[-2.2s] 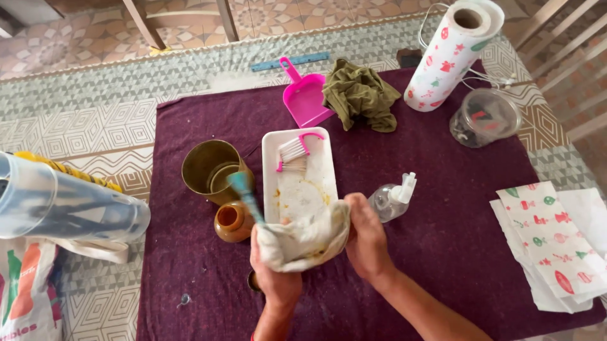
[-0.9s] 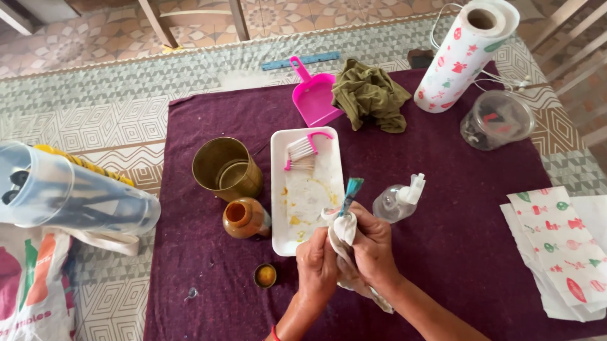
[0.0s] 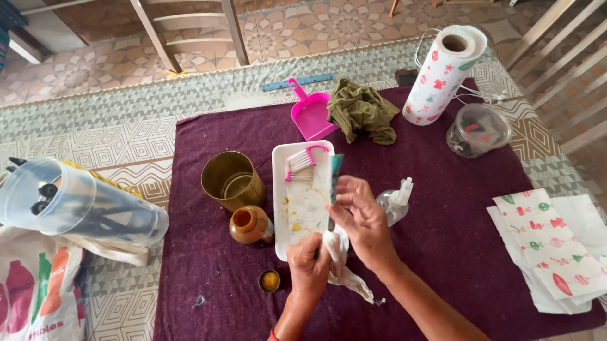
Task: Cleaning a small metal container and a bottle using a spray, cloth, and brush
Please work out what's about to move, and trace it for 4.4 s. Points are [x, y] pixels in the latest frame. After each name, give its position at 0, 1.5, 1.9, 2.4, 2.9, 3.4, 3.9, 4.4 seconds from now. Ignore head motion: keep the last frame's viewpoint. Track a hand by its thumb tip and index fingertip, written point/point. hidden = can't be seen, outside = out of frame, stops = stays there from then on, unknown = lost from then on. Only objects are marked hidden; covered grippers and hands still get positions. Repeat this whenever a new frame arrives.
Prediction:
stained white cloth: [340, 260] [315, 252] [313, 255] [323, 265] [320, 258] [320, 258] [304, 224] [337, 275]
pink brush with curved handle: [305, 157] [305, 157] [313, 156] [302, 176] [344, 181] [393, 187] [367, 191] [367, 191]
small pink hand broom: [298, 175] [298, 175] [293, 182] [295, 187] [315, 182] [335, 178] [355, 173] [355, 173]
clear spray bottle: [394, 204] [394, 204] [394, 204] [394, 204] [394, 204] [394, 204] [394, 204] [367, 234]
left hand: [326, 240]/[321, 258] [334, 256]/[339, 241] [349, 260]/[344, 257] [300, 231]/[302, 214] [301, 187]/[296, 161] [350, 173]/[367, 156] [317, 231]/[316, 202] [326, 264]/[336, 269]
right hand: [330, 208]/[331, 211] [364, 210]/[375, 189] [290, 200]/[287, 169] [300, 185]/[291, 168] [313, 188]/[308, 182] [366, 178]/[368, 164] [394, 211]/[465, 189] [348, 233]/[334, 201]

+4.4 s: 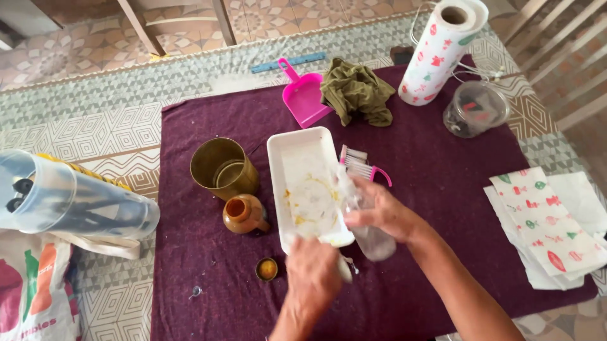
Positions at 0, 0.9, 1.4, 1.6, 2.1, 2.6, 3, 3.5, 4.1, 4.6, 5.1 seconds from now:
stained white cloth: [337, 263] [301, 260] [305, 260] [307, 260] [306, 260] [300, 256] [300, 258] [303, 262] [304, 261] [303, 233] [303, 233]
clear spray bottle: [365, 220] [361, 262] [363, 254] [357, 235] [358, 241] [363, 287] [368, 264] [373, 244] [348, 248] [363, 248] [368, 249]
left hand: [325, 251]/[334, 256] [301, 281]/[309, 293] [315, 286]/[324, 294] [317, 287]/[326, 295] [314, 285]/[323, 295] [304, 285]/[311, 296] [301, 280]/[309, 295] [303, 282]/[312, 296] [305, 279]/[317, 291] [305, 243]/[303, 219] [300, 256]/[290, 240]
right hand: [346, 219]/[331, 187] [339, 264]/[333, 232] [345, 255]/[344, 229] [344, 237]/[331, 201] [341, 244]/[333, 211] [344, 290]/[336, 245] [346, 266]/[339, 233] [358, 245]/[341, 206] [330, 258]/[313, 218] [348, 256]/[332, 217] [355, 262]/[342, 222]

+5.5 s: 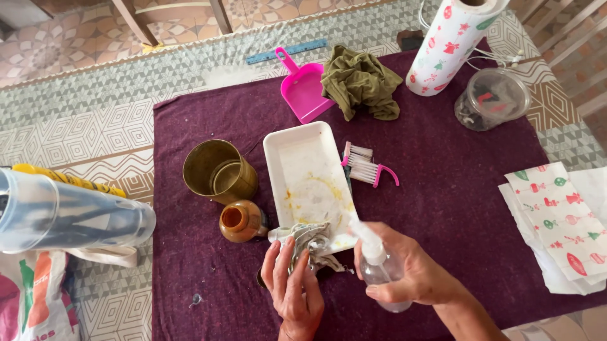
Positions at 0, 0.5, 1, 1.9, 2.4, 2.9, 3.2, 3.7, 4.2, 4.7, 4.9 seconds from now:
stained white cloth: [309, 244] [315, 242] [332, 235] [322, 229] [325, 218] [309, 153] [278, 156] [284, 176] [306, 233] [313, 162] [338, 220]
clear spray bottle: [381, 270] [411, 198] [408, 194] [423, 179] [427, 189] stops
left hand: [304, 264]/[306, 252] [304, 241]/[301, 234] [302, 234]/[292, 219] [296, 245]/[277, 209] [334, 254]/[282, 213] [327, 260]/[326, 245] [313, 262]/[316, 247] [313, 259]/[319, 254] [315, 258]/[316, 247] stops
right hand: [368, 290]/[347, 234] [388, 219]/[429, 165] [372, 251]/[406, 244] [410, 196]/[434, 166] [381, 280]/[398, 220] [309, 156]/[315, 144] [280, 168]/[272, 161] [287, 177]/[283, 183] [321, 239]/[299, 235] [319, 172]/[306, 159] [336, 227]/[332, 228]

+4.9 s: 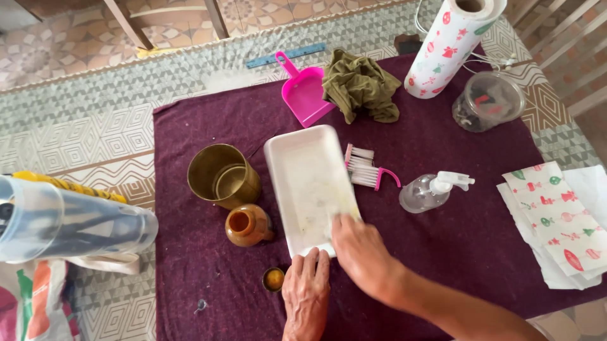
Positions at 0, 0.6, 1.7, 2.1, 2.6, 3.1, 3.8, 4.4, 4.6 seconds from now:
stained white cloth: [341, 224] [310, 141] [301, 163] [285, 155] [299, 169] [328, 166] [350, 189] [379, 144] [375, 140]
white foam tray: [312, 192] [308, 194] [315, 198] [316, 197] [317, 196] [316, 197] [331, 212] [349, 214] [350, 192]
left hand: [321, 262]/[321, 251] [318, 261]/[321, 249] [358, 259]/[312, 223] [355, 256]/[315, 223] [357, 256]/[316, 225] [356, 257]/[315, 226] [347, 279]/[350, 291] [338, 281]/[338, 282] [322, 259]/[325, 262]
right hand: [339, 231]/[335, 231] [315, 148]/[306, 145] [320, 173]/[293, 167] [301, 163]/[281, 162] [302, 173]/[293, 172] [329, 174]/[326, 167] [357, 169]/[366, 184] [354, 158]/[354, 154] [359, 152]/[353, 155]

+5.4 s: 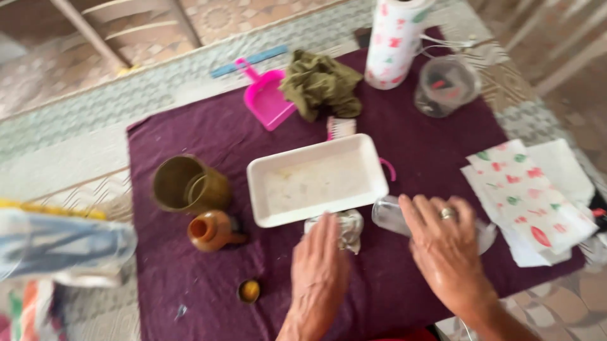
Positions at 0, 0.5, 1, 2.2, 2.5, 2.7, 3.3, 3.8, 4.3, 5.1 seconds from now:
stained white cloth: [343, 230] [343, 230] [343, 230] [343, 230] [343, 230] [319, 234] [257, 172] [259, 210] [280, 220] [359, 139]
teal paintbrush: hidden hidden hidden [348, 141] [379, 141] stops
pink brush with curved handle: [388, 169] [388, 169] [388, 169] [416, 147] [408, 130] stops
clear spray bottle: [403, 217] [282, 89] [289, 113] stops
white foam tray: [317, 180] [312, 187] [318, 214] [313, 196] [299, 179] [311, 185] [310, 184] [312, 185] [314, 186] [318, 184]
left hand: [339, 251]/[334, 216] [301, 224]/[305, 224] [309, 257]/[309, 242] [295, 243]/[299, 227] [295, 224]/[292, 206] [301, 228]/[300, 213] [267, 242]/[263, 225] [271, 235]/[273, 231] [266, 231]/[272, 234] [284, 241]/[287, 235]
right hand: [415, 237]/[401, 197] [282, 110]/[274, 102] [325, 146]/[313, 148] [363, 143]/[362, 142] [372, 180]/[387, 203] [321, 243]/[318, 229] [265, 177]/[259, 173] [268, 212]/[257, 211] [286, 217]/[290, 223] [361, 158]/[365, 161]

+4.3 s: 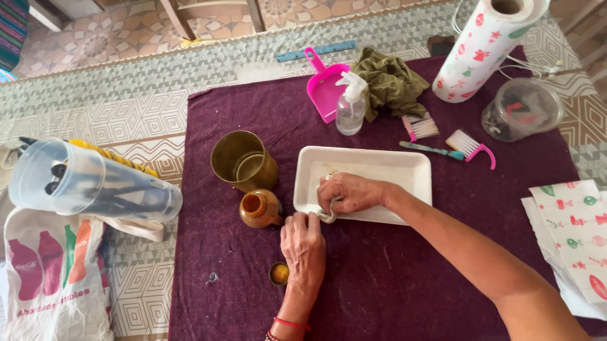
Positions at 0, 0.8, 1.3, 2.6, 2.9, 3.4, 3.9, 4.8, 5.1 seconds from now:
stained white cloth: [322, 212] [414, 147] [334, 171] [406, 132] [370, 249] [370, 267] stops
brown open bottle: [260, 208] [260, 208] [260, 208] [260, 208] [260, 208] [260, 208] [293, 186] [410, 168] [412, 171]
small round cap with yellow inside: [279, 274] [279, 274] [279, 274] [279, 274] [279, 274] [279, 275] [298, 244] [388, 171] [390, 178]
left hand: [307, 220]/[312, 224] [322, 232]/[327, 228] [358, 228]/[324, 203] [366, 229]/[324, 207] [345, 273]/[324, 240] [304, 280]/[264, 251] [307, 251]/[292, 229] [366, 180]/[375, 135] [360, 242]/[353, 220]
right hand: [328, 210]/[332, 216] [413, 166]/[416, 171] [335, 168]/[331, 169] [406, 137]/[403, 137] [372, 239]/[364, 235] [265, 248]/[271, 176] [286, 216]/[315, 157] [394, 189]/[453, 147] [404, 199]/[467, 150]

